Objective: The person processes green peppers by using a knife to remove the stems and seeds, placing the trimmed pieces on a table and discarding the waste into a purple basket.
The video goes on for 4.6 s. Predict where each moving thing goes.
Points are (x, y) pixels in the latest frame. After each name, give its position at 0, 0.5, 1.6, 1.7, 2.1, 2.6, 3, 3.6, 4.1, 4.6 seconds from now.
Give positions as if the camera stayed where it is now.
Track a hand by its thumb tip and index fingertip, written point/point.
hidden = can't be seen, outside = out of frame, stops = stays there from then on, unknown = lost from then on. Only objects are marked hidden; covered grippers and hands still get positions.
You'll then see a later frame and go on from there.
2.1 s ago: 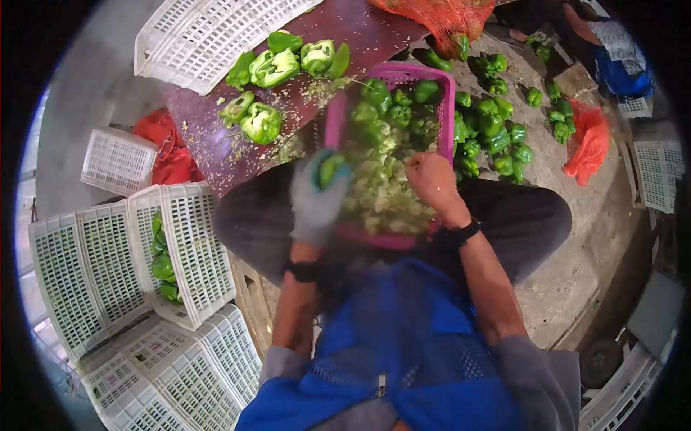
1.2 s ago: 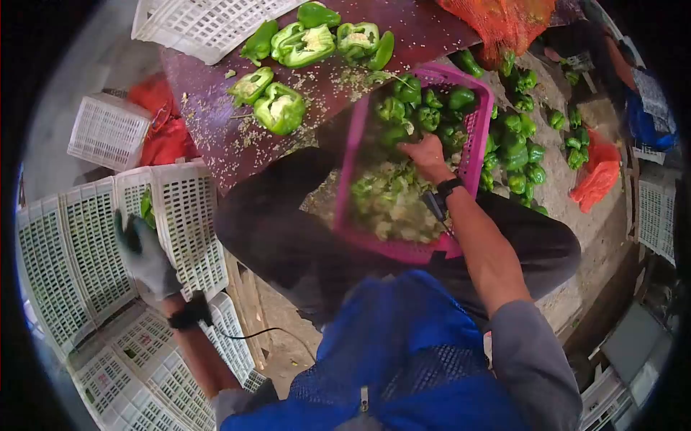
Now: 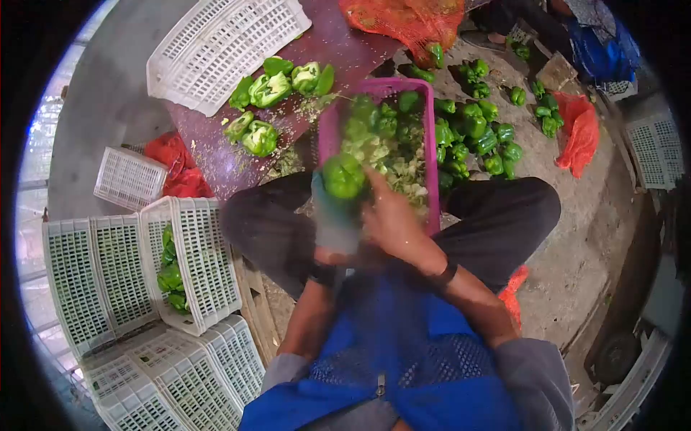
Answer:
small knife: (368, 192) hidden (298, 103) (298, 95) (306, 126) (335, 167) (328, 182) (369, 173) (405, 166) (371, 186)
green pepper: (343, 177) (334, 164) (284, 140) (286, 142) (288, 150) (316, 161) (338, 189) (351, 195) (344, 186) (357, 197)
left hand: (318, 174)/(341, 161) (320, 168)/(312, 156) (270, 143)/(289, 132) (266, 144)/(288, 130) (269, 153)/(287, 139) (315, 161)/(311, 149) (329, 180)/(340, 180) (368, 196)/(363, 179) (333, 172)/(344, 156) (352, 176)/(351, 163)
right hand: (367, 210)/(371, 168) (353, 189)/(355, 148) (295, 116)/(308, 126) (293, 110)/(302, 118) (303, 137)/(306, 126) (331, 175)/(337, 162) (350, 195)/(344, 174) (361, 182)/(359, 175) (396, 175)/(393, 166) (365, 203)/(365, 203)

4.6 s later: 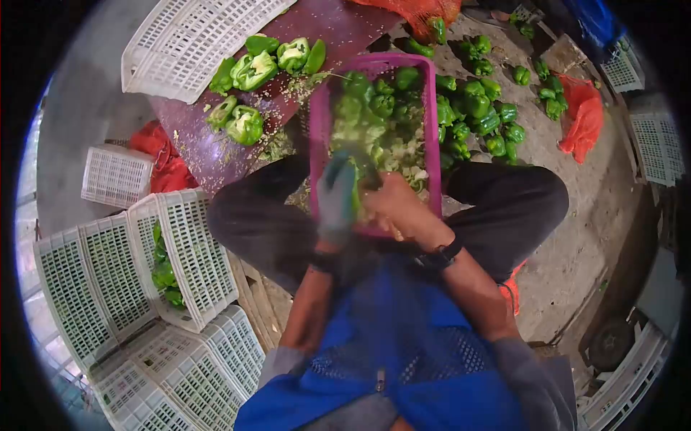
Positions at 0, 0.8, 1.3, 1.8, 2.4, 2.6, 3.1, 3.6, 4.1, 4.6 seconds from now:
small knife: (370, 178) (370, 178) (392, 170) (379, 174) (375, 111) (373, 116) (374, 118) (376, 145) hidden hidden
green pepper: (354, 189) (346, 182) (344, 178) (346, 171) (318, 153) (319, 158) (339, 161) (346, 182) (203, 207) (144, 275)
green pepper half: hidden hidden hidden hidden hidden hidden (349, 114) (338, 147) (191, 183) (138, 266)
left hand: (348, 167)/(346, 150) (356, 168)/(359, 157) (360, 174)/(347, 149) (365, 176)/(346, 150) (311, 135)/(322, 129) (312, 149)/(315, 137) (337, 147)/(339, 141) (347, 166)/(347, 161) (189, 195)/(196, 195) (128, 267)/(113, 280)
right hand: (363, 198)/(364, 196) (356, 202)/(355, 196) (366, 190)/(363, 189) (355, 186)/(358, 191) (377, 120)/(383, 122) (371, 126)/(379, 127) (368, 127)/(364, 122) (371, 157)/(361, 147) (404, 129)/(405, 122) (405, 112)/(406, 111)

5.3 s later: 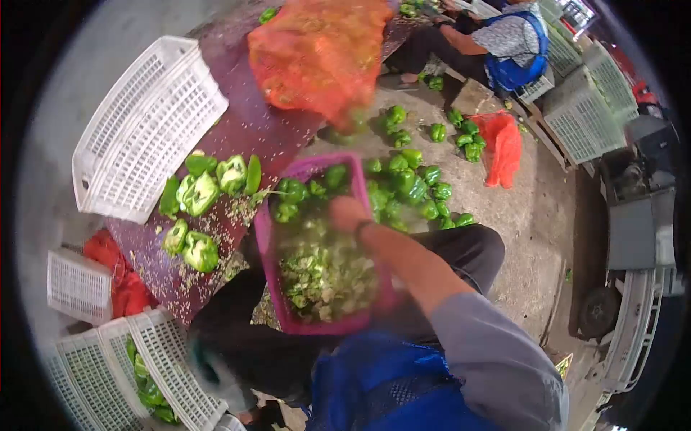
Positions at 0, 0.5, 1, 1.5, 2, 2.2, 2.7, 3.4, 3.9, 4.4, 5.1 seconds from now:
small knife: hidden (323, 238) (332, 259) (326, 313) hidden hidden hidden hidden (337, 251) (321, 269) (335, 255)
green pepper: hidden (300, 254) (316, 306) (297, 295) (299, 291) (298, 287) (296, 286) (303, 290) (306, 288) (323, 283) (178, 351)
left hand: (208, 351)/(196, 340) (325, 289)/(332, 279) (289, 304)/(301, 284) (268, 299)/(285, 290) (274, 293)/(290, 282) (277, 286)/(293, 276) (298, 285)/(282, 276) (315, 293)/(308, 277) (290, 294)/(305, 282) (314, 278)/(315, 268) (188, 345)/(156, 337)
right hand: (338, 218)/(337, 213) (333, 258)/(327, 245) (335, 275)/(335, 265) (333, 319)/(321, 289) (329, 306)/(327, 272) (328, 307)/(324, 269) (327, 306)/(322, 265) (321, 265)/(333, 266) (327, 272)/(330, 260) (320, 288)/(319, 289) (341, 269)/(344, 259)

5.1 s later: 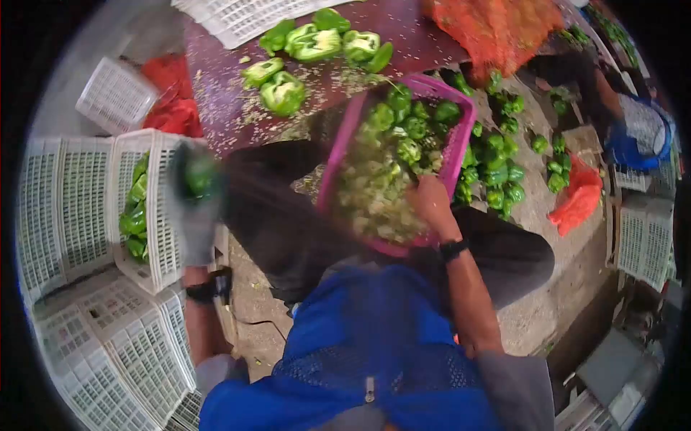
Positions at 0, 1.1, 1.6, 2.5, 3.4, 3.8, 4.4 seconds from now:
small knife: (410, 176) hidden hidden (462, 175) (427, 183) (411, 186) (414, 202)
green pepper: (200, 175) (125, 206) stops
green pepper half: hidden (383, 181) (382, 202) (398, 196) (385, 206) (390, 195) (380, 189)
left hand: (218, 171)/(186, 145) (393, 199)/(385, 163) (392, 213)/(389, 187) (389, 208)/(392, 182) (390, 208)/(395, 185) (386, 185)/(390, 166) (391, 203)/(388, 174)
right hand: (409, 191)/(416, 185) (393, 196)/(393, 168) (391, 201)/(393, 192) (441, 180)/(435, 185) (401, 190)/(408, 184) (398, 196)/(398, 191) (404, 210)/(400, 204)

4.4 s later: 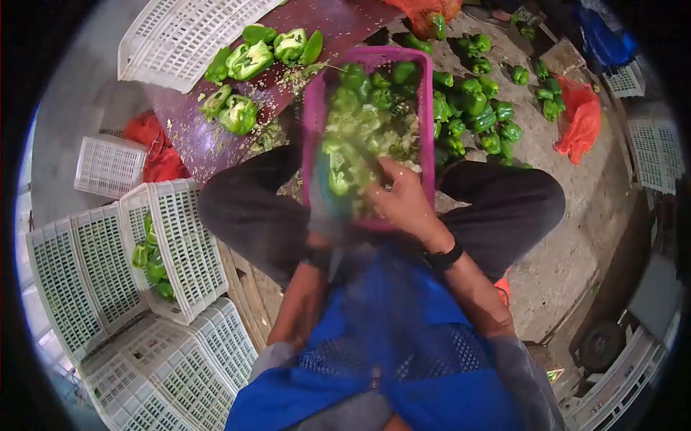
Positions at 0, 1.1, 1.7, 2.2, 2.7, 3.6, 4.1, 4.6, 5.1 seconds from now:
small knife: (376, 169) (393, 153) (397, 146) (397, 144) (387, 149) (380, 96) (377, 74) (372, 90) (395, 182)
green pepper half: (342, 168) (330, 156) (354, 168) (349, 174) (306, 168) (138, 222) (140, 242) (141, 255) (141, 255)
green pepper: hidden hidden hidden hidden hidden hidden hidden (342, 111) (341, 182)
left hand: (355, 178)/(345, 152) (347, 154)/(334, 138) (340, 167)/(346, 148) (342, 170)/(349, 154) (296, 160)/(293, 144) (196, 158)/(190, 137) (135, 233)/(123, 223) (266, 138)/(259, 122) (360, 181)/(367, 181)
right hand: (366, 181)/(364, 175) (378, 166)/(389, 158) (374, 159)/(382, 158) (379, 156)/(381, 155) (377, 158)/(385, 156) (359, 77)/(363, 83) (359, 80)/(366, 82) (359, 114)/(356, 101) (378, 198)/(380, 193)

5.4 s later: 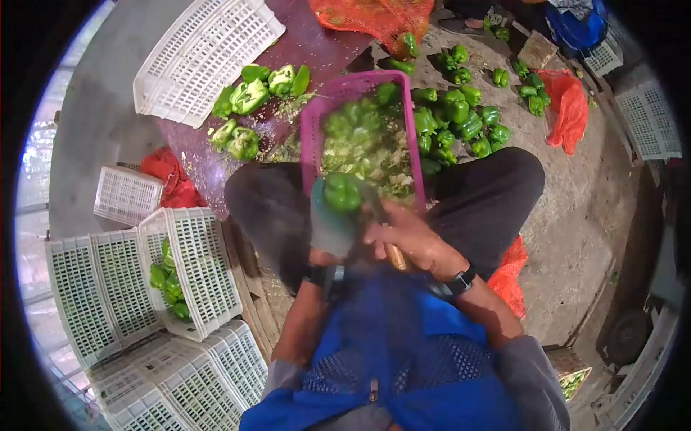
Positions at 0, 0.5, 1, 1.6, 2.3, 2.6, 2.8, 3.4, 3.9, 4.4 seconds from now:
small knife: (381, 215) (422, 194) (389, 174) (349, 174) (298, 122) (280, 105) (270, 96) (248, 147) (325, 150) (329, 189)
green pepper: (342, 193) (370, 202) (342, 192) (331, 162) (291, 148) (260, 140) (256, 146) (270, 162) (285, 180) (319, 185)
green pepper half: hidden hidden hidden hidden hidden (274, 121) (264, 117) (255, 114) stops
left hand: (326, 181)/(348, 179) (378, 200)/(378, 188) (343, 182)/(355, 179) (307, 159)/(326, 151) (286, 142)/(288, 136) (254, 142)/(258, 137) (248, 144)/(255, 135) (274, 162)/(262, 150) (307, 181)/(283, 164) (323, 185)/(321, 165)
right hand: (372, 235)/(364, 215) (412, 223)/(403, 197) (379, 203)/(372, 184) (349, 190)/(352, 158) (316, 172)/(310, 130) (280, 140)/(282, 137) (269, 114)/(275, 117) (267, 152)/(260, 140) (313, 172)/(315, 174) (318, 195)/(322, 190)

